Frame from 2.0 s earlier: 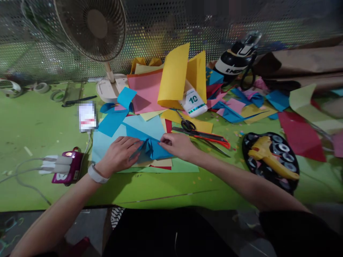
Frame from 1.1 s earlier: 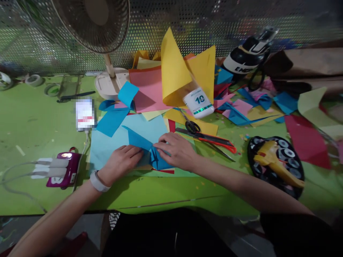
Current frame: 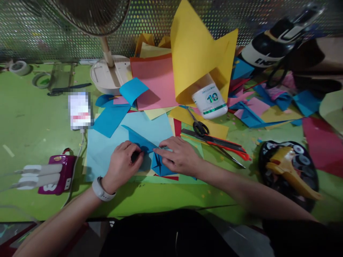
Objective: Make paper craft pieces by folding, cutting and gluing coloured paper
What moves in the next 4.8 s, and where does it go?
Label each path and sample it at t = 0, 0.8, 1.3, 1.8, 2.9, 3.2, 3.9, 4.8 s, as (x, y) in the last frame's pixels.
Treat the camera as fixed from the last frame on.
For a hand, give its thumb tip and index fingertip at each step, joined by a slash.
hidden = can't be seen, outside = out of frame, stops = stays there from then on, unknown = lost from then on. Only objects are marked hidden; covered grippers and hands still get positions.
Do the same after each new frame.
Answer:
left hand: (142, 153)/(141, 155) (141, 152)/(140, 155) (139, 153)/(138, 156) (138, 153)/(138, 151) (143, 174)/(147, 154) (144, 175)/(146, 154) (144, 174)/(146, 154) (150, 153)/(141, 167)
right hand: (163, 154)/(153, 151) (155, 178)/(148, 153) (155, 177)/(148, 153) (156, 177)/(148, 154) (151, 162)/(150, 147) (145, 154)/(156, 156) (149, 154)/(159, 154) (155, 152)/(160, 154)

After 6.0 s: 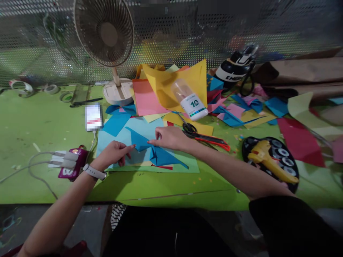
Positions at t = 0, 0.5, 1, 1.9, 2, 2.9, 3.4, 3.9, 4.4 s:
blue folded origami paper: (150, 147) (150, 148) (150, 153) (149, 154) (149, 154) (150, 153) (143, 146) (143, 139) (147, 139)
left hand: (137, 146)/(130, 158) (141, 140)/(138, 129) (143, 149)/(144, 151) (133, 152)/(139, 152) (130, 153)/(136, 152) (146, 150)/(145, 150) (151, 142)/(144, 147) (146, 127)/(145, 130) (150, 133)/(142, 142)
right hand: (149, 142)/(157, 140) (151, 144)/(153, 142) (155, 150)/(155, 150) (166, 155)/(159, 154) (170, 156)/(163, 154) (163, 147)/(161, 148) (162, 123)/(161, 126) (151, 159)/(140, 152) (156, 155)/(146, 156)

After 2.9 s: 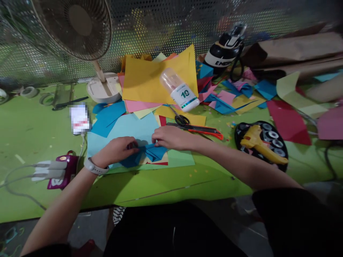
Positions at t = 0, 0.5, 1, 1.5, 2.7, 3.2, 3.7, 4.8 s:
blue folded origami paper: (144, 152) (135, 146) (133, 138) (139, 137) stops
left hand: (139, 149)/(138, 149) (142, 141)/(136, 147) (135, 126)/(135, 128) (140, 131)/(133, 141) (142, 157)/(139, 135) (142, 159)/(140, 134) (140, 155)/(140, 133) (138, 149)/(140, 133)
right hand: (156, 144)/(155, 145) (152, 120)/(152, 123) (144, 159)/(132, 153) (149, 153)/(139, 155) (143, 162)/(144, 163) (141, 157)/(145, 158) (141, 152)/(145, 154) (140, 152)/(146, 153)

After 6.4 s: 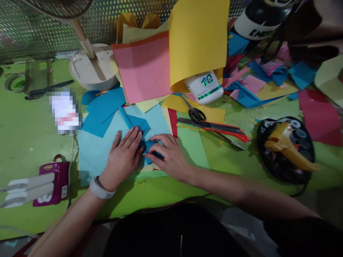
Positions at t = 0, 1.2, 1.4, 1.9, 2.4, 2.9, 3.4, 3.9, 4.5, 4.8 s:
blue folded origami paper: (144, 138) (143, 139) (143, 139) (143, 140) (143, 141) (141, 140) (142, 144) (128, 153) (121, 152) (121, 149)
left hand: (142, 149)/(145, 132) (141, 149)/(145, 133) (141, 149)/(145, 132) (143, 149)/(145, 133) (141, 149)/(142, 132) (164, 197)/(153, 155) (142, 176)/(150, 168) (129, 194)/(135, 184) (116, 191)/(121, 189) (104, 185)/(110, 186)
right hand: (146, 154)/(149, 154) (150, 191)/(146, 162) (150, 195)/(144, 161) (154, 192)/(151, 160) (154, 192)/(149, 159) (158, 190)/(152, 158) (169, 156)/(163, 142) (131, 127)/(121, 125) (122, 122)/(118, 123) (132, 120)/(128, 123)

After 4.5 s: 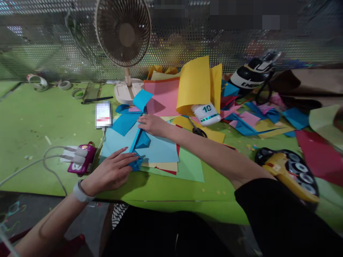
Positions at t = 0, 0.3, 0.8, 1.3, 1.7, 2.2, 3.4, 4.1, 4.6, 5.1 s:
blue folded origami paper: (137, 147) (137, 144) (153, 141) (155, 143) (154, 143) (153, 143) (151, 138) stops
left hand: (129, 172)/(132, 173) (121, 165)/(125, 167) (154, 155)/(154, 136) (158, 158)/(158, 141) (153, 154)/(158, 146) (152, 153)/(158, 141) (148, 158)/(156, 153) stops
right hand: (142, 127)/(138, 127) (149, 126)/(146, 128) (170, 152)/(166, 147) (170, 155)/(166, 147) (169, 158)/(158, 154) (166, 158)/(160, 158) (156, 144)/(160, 149) (154, 143)/(161, 148) stops

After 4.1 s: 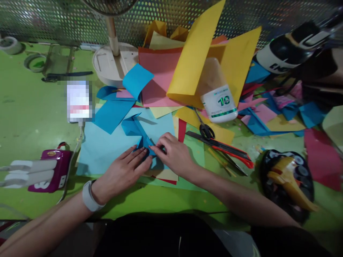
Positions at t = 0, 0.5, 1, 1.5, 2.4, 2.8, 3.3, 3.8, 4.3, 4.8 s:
left hand: (141, 167)/(151, 159) (141, 165)/(153, 156) (142, 166)/(153, 156) (142, 166)/(152, 157) (142, 165)/(152, 154) (148, 166)/(153, 150) (148, 166)/(154, 150) (148, 166)/(154, 151) (149, 165)/(158, 149) (148, 163)/(156, 150)
right hand: (150, 145)/(157, 149) (149, 144)/(157, 149) (149, 143)/(156, 147) (148, 142)/(156, 146) (151, 140)/(155, 142) (152, 140)/(155, 142) (152, 140)/(155, 142) (153, 139)/(156, 141) (152, 152)/(168, 151) (156, 153)/(171, 151)

